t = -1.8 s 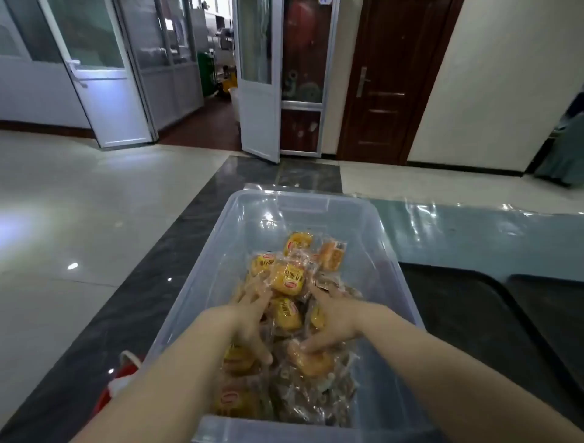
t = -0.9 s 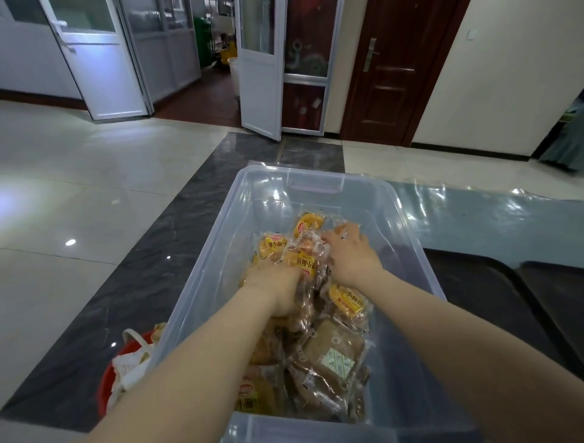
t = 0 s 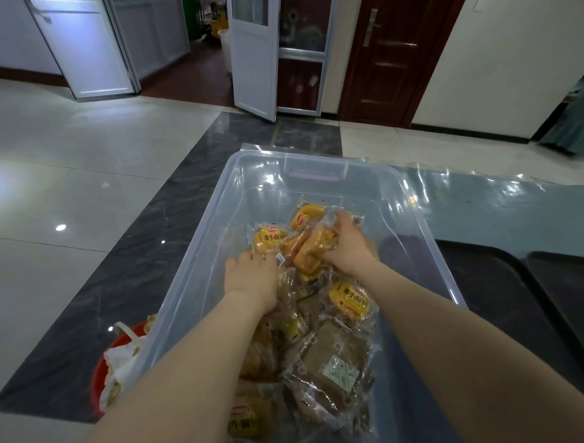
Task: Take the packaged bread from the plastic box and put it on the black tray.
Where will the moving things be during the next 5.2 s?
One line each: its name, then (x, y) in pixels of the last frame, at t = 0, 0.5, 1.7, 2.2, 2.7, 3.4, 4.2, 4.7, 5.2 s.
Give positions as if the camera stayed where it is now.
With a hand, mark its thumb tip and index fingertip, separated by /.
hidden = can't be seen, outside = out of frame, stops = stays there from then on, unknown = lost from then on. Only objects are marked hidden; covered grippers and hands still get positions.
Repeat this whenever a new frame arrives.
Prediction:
bunch of wrapped yellow buns: (269, 288) (269, 283) (412, 216) outside (501, 383) (491, 395) stops
bunch of wrapped yellow buns: (315, 248) (306, 259) (478, 173) (552, 302) (490, 362) (497, 372) stops
bunch of wrapped yellow buns: (315, 217) (315, 217) (315, 217) (315, 217) (315, 217) (315, 217) (315, 217) (313, 228) (316, 242)
left hand: (276, 289)/(269, 258) (291, 313)/(281, 276) (418, 232)/(413, 227) outside (547, 398)/(511, 350) outside (308, 222)/(300, 184) (284, 281)/(282, 225) (284, 274)/(286, 234)
right hand: (324, 254)/(334, 212) (318, 270)/(294, 229) (509, 204)/(545, 163) outside (565, 405)/(560, 344) (582, 297)/(575, 265) (360, 224)/(362, 189) (327, 230)/(306, 200) (322, 244)/(311, 222)

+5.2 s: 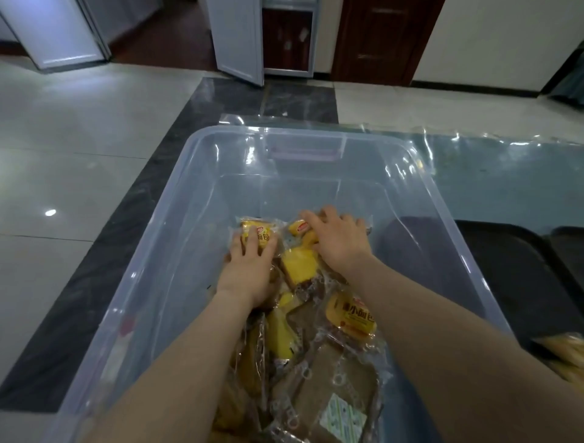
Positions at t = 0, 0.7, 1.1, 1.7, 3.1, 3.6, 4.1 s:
bunch of wrapped yellow buns: (256, 239) (258, 146) hidden outside outside stops
bunch of wrapped yellow buns: (310, 233) (347, 145) outside outside hidden hidden hidden
bunch of wrapped yellow buns: hidden hidden hidden hidden hidden (227, 433) (223, 386)
bunch of wrapped yellow buns: (351, 317) (351, 317) (351, 317) (351, 317) (351, 317) (351, 317) (352, 333)
left hand: (274, 274)/(273, 227) (252, 189)/(282, 135) outside outside outside (277, 358)/(281, 297) (235, 396)/(255, 325)
right hand: (318, 237)/(304, 211) (348, 169)/(351, 116) outside outside outside (353, 322)/(340, 272) (343, 342)/(314, 294)

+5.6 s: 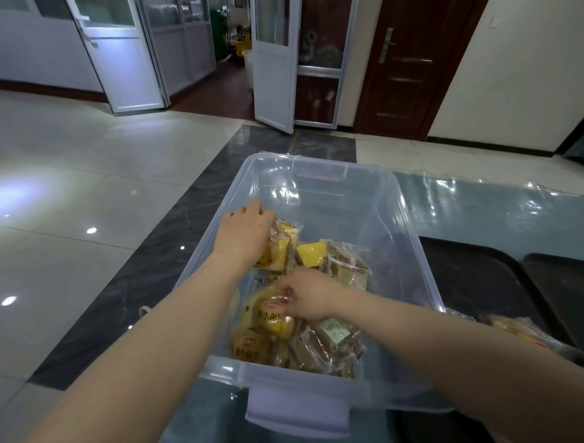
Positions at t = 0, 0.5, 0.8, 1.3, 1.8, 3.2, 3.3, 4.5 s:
bunch of wrapped yellow buns: (269, 247) (302, 208) (432, 216) (534, 349) (519, 357) hidden hidden hidden
bunch of wrapped yellow buns: (276, 313) (346, 240) (494, 246) (577, 339) (555, 337) hidden hidden hidden
pair of wrapped yellow buns: (249, 345) (249, 345) hidden hidden hidden (251, 328) (251, 327) (263, 272)
left hand: (258, 230)/(269, 217) (289, 203)/(290, 199) (414, 216)/(422, 211) (541, 325)/(552, 316) (542, 328)/(539, 310) (236, 292)/(229, 238) (238, 291)/(227, 237) (249, 300)/(246, 252)
right hand: (277, 308)/(283, 299) (344, 237)/(353, 223) (492, 232)/(516, 215) outside (561, 335)/(552, 318) (249, 337)/(252, 315) (244, 342)/(245, 324) (267, 260)/(251, 250)

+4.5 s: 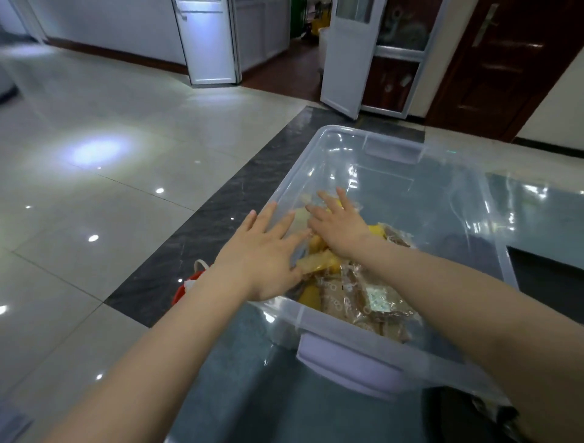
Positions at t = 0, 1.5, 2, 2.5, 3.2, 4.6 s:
pair of wrapped yellow buns: (319, 242) outside outside hidden hidden hidden
wrapped brown bread slices: hidden hidden hidden (347, 307) (346, 300) (343, 234)
wrapped brown bread with label: (374, 294) (374, 294) (374, 294) (374, 294) (390, 318) (390, 254)
left hand: (309, 260)/(312, 216) (534, 271)/(543, 224) (427, 236)/(434, 194) (363, 215)/(372, 182) (342, 307)/(363, 274) (341, 240)/(337, 205)
right hand: (324, 232)/(309, 220) (581, 326)/(582, 299) (548, 251)/(553, 224) (395, 271)/(386, 243) (385, 322)/(375, 293) (394, 240)/(393, 230)

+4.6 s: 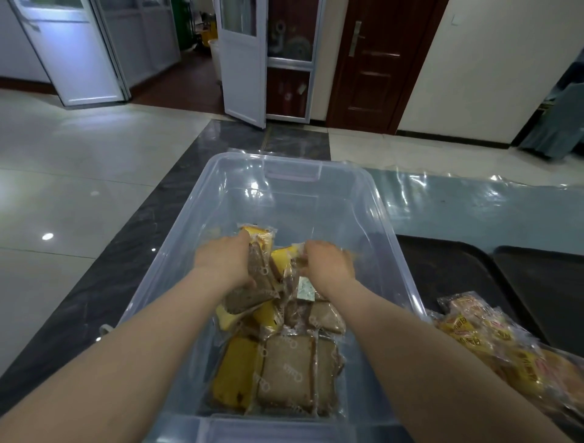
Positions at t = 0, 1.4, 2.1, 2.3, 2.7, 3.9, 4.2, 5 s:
wrapped brown bread slices: (254, 279) outside outside outside (582, 372) stops
wrapped brown bread with label: (308, 283) outside outside outside outside stops
stack of wrapped brown bread slices: hidden hidden hidden hidden hidden (315, 304) (305, 312) (315, 269)
left hand: (256, 280)/(245, 242) outside outside outside outside (270, 269)/(267, 223) (271, 265)/(265, 227) (279, 272)/(281, 270)
right hand: (312, 263)/(308, 252) outside outside outside outside (328, 274)/(313, 267) (304, 296)/(283, 278) (327, 254)/(306, 244)

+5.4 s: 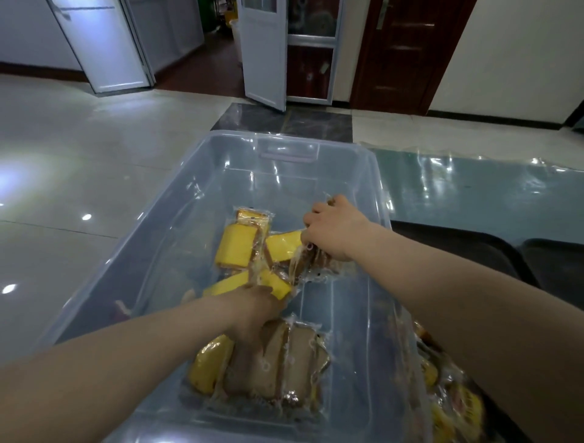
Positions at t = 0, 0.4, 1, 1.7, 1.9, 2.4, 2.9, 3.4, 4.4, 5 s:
bunch of wrapped brown bread slices: (274, 364) (272, 369) (276, 370) (243, 245) (251, 230) (556, 206) outside outside outside outside
stack of wrapped brown bread slices: (318, 260) (317, 262) (318, 263) (291, 196) (322, 167) outside outside outside outside outside
left hand: (265, 346)/(282, 303) (258, 366)/(269, 327) (267, 362)/(279, 325) (222, 253)/(224, 225) (225, 243)/(220, 212) (495, 237)/(517, 196) outside outside outside (454, 401)/(502, 371)
right hand: (322, 241)/(304, 239) (327, 243)/(308, 240) (326, 244)/(309, 240) (328, 201)/(302, 172) (346, 179)/(342, 142) outside outside outside outside (558, 360)/(583, 356)

